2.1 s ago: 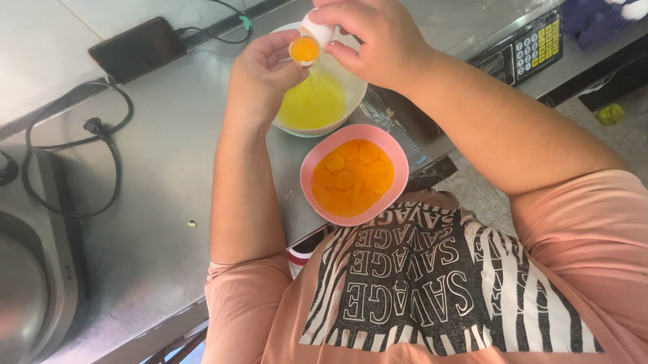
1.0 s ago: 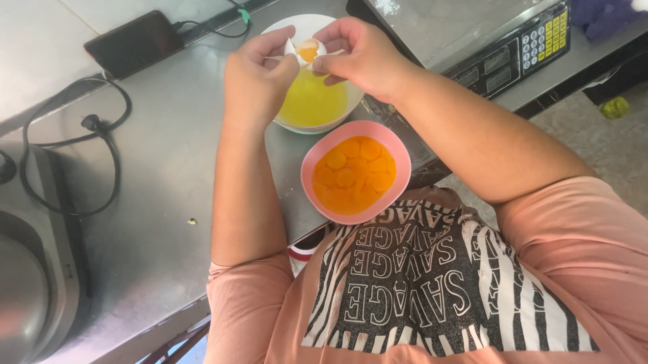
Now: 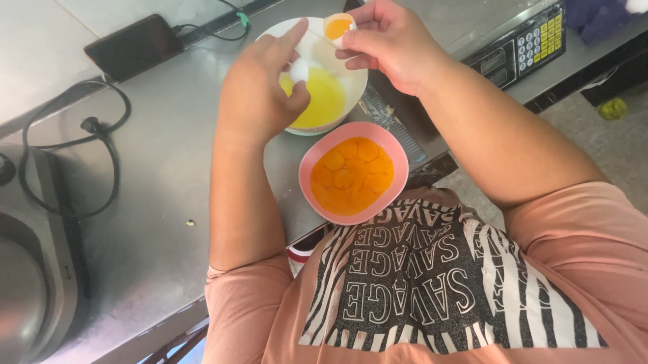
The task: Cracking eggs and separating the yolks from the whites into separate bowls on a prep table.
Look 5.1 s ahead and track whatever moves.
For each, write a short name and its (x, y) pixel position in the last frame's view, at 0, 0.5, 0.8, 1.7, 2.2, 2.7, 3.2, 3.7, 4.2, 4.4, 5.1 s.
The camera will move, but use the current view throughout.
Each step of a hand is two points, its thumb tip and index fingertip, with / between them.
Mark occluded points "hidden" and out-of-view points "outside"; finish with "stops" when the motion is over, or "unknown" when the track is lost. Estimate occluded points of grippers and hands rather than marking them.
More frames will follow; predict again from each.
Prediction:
white eggshell half: (299, 71) (297, 61) (351, 79) outside outside outside hidden hidden hidden hidden hidden
white eggshell half: (339, 28) (373, 115) (385, 116) outside outside outside hidden hidden hidden hidden hidden
white egg: hidden hidden hidden outside outside outside outside outside outside outside (377, 100)
left hand: (295, 87)/(303, 25) (293, 77)/(305, 37) (336, 99)/(353, 60) (446, 161)/(443, 141) (431, 157)/(423, 154) (433, 157)/(424, 153) (430, 156)/(428, 153) (427, 161)/(427, 155) (430, 166)/(431, 158) (437, 167)/(440, 159) (304, 164)/(280, 134)
right hand: (343, 40)/(345, 26) (381, 113)/(378, 115) (386, 134)/(395, 106) (589, 1)/outside outside outside outside outside outside outside (385, 108)/(374, 79)

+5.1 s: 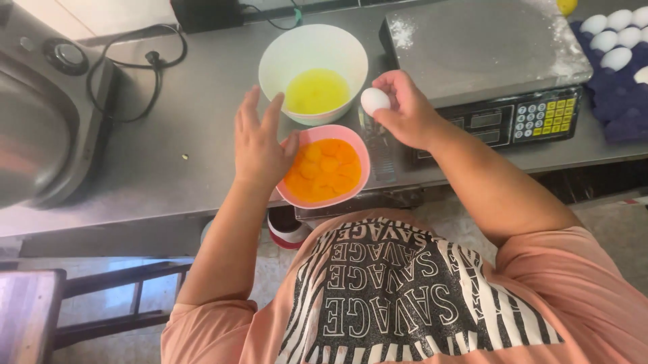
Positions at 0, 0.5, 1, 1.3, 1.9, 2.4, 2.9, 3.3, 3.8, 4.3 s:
white egg: (376, 101) (375, 74) (374, 77) (361, 66) (331, 57) (326, 52) (325, 53) (324, 50) (331, 47) (325, 47)
left hand: (294, 131)/(282, 97) (299, 124)/(298, 104) (300, 122)/(298, 110) (301, 94)/(299, 69) (324, 56)/(324, 50) (321, 51)/(318, 51) (315, 54)/(314, 52) (306, 41)/(312, 43) (288, 47)/(293, 37) (308, 63)/(309, 45)
right hand: (379, 110)/(380, 83) (376, 88)/(372, 55) (376, 91)/(369, 58) (364, 71)/(364, 41) (334, 66)/(336, 46) (327, 58)/(328, 46) (327, 59)/(325, 48) (334, 56)/(329, 47) (340, 53)/(334, 40) (337, 50)/(332, 33)

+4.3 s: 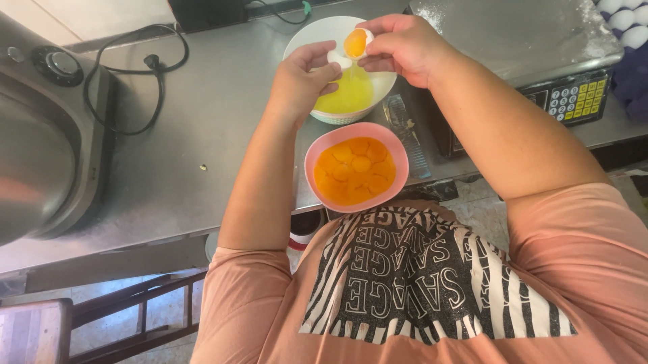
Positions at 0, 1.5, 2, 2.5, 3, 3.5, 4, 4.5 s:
white egg: (351, 48) (339, 60) (353, 51) (366, 27) (369, 15) (356, 35) (338, 48) (350, 45)
left hand: (338, 66)/(334, 45) (339, 66)/(336, 44) (344, 54)/(343, 34) (325, 62)/(319, 41) (340, 65)/(334, 40) (344, 59)/(338, 38) (341, 56)/(334, 33) (339, 55)/(333, 31)
right hand: (365, 50)/(356, 31) (379, 40)/(391, 38) (361, 60)/(360, 42) (375, 35)/(368, 20) (383, 16)/(375, 4) (363, 45)/(363, 24) (382, 32)/(391, 35) (371, 56)/(365, 28)

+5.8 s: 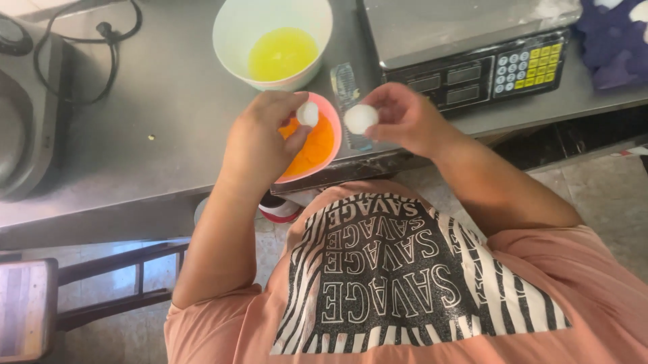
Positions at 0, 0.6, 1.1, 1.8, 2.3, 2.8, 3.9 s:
white egg: (349, 118) (552, 70) outside (557, 23) stops
white egg: (607, 0) (607, 0) (607, 0) outside outside (326, 51) (308, 35)
left hand: (305, 132)/(306, 100) (437, 140)/(421, 86) (384, 150)/(377, 133) (389, 148)/(385, 137) (348, 157)/(349, 148) (264, 120)/(253, 93) (269, 43)/(275, 15)
right hand: (366, 137)/(367, 105) (511, 96)/(513, 62) (636, 12)/outside (583, 2)/outside outside (328, 62)/(323, 25) (313, 24)/(310, 22)

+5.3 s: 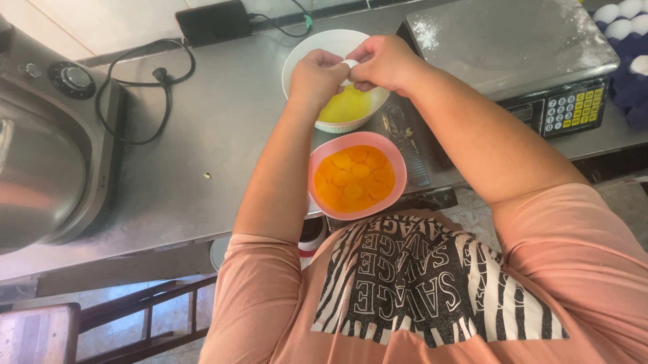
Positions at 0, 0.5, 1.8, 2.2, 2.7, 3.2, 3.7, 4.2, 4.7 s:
white egg: (349, 71) (347, 71) (351, 52) (350, 51) (345, 52) (348, 51) (348, 55) (346, 59) (352, 48)
left hand: (340, 72)/(341, 68) (338, 70)/(341, 67) (340, 62)/(340, 51) (340, 61)/(336, 49) (336, 62)/(333, 47) (336, 64)/(333, 45) (334, 58)/(331, 41) (323, 55)/(324, 36) (317, 65)/(316, 43)
right hand: (354, 76)/(348, 64) (355, 75)/(347, 65) (355, 46)/(352, 38) (358, 37)/(355, 28) (365, 38)/(367, 30) (364, 49)/(356, 30) (358, 59)/(349, 42) (353, 71)/(347, 48) (357, 61)/(353, 35)

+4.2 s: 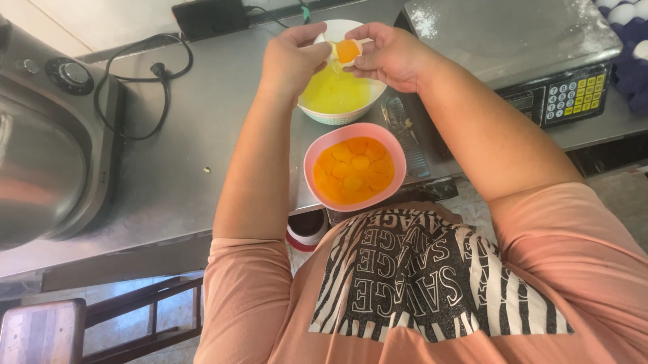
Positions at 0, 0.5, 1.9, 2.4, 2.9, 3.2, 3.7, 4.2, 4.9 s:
white egg: (346, 52) (352, 40) (373, 143) (383, 131) (532, 94) outside outside stops
white egg: (622, 14) (622, 14) (622, 14) (622, 14) (622, 14) (622, 14) (622, 14) outside outside
left hand: (323, 47)/(323, 28) (317, 58)/(315, 35) (323, 104)/(319, 82) (377, 144)/(369, 116) (461, 165)/(433, 123) (443, 166)/(432, 148) (438, 163)/(425, 153) (431, 168)/(425, 157) (431, 184)/(430, 184)
right hand: (354, 63)/(347, 39) (358, 53)/(353, 26) (384, 152)/(369, 136) (386, 154)/(394, 122) (527, 112)/(534, 79) outside outside (574, 26)/(609, 14) outside

